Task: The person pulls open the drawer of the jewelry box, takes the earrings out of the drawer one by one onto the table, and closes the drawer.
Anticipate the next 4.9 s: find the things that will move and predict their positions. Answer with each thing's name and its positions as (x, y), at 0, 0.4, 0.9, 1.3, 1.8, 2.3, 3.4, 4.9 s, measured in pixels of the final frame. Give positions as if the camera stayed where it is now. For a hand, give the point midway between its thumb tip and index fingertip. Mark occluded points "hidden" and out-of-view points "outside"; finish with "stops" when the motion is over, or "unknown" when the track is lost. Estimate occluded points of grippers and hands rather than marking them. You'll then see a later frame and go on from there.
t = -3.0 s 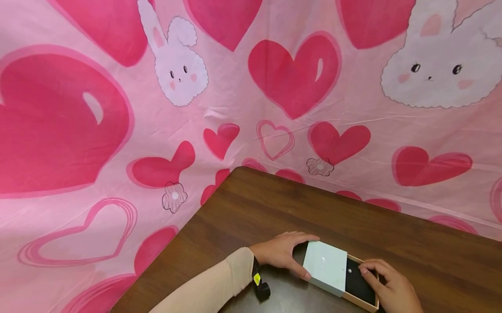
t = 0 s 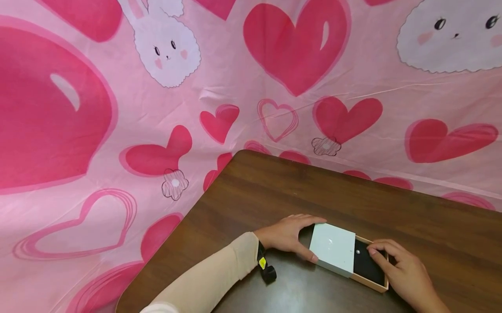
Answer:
right hand: (369, 252) (369, 252) (369, 251) (370, 250) (370, 248) (370, 249) (367, 255) (383, 247)

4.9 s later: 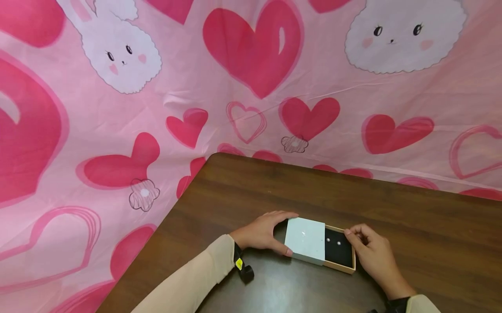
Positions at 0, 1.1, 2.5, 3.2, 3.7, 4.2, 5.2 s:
small pearl stud earring: (339, 243) hidden hidden (342, 240) (351, 238) (362, 235) hidden
right hand: (350, 235) (338, 247) (341, 249) (344, 243) (353, 241) (365, 238) (365, 242)

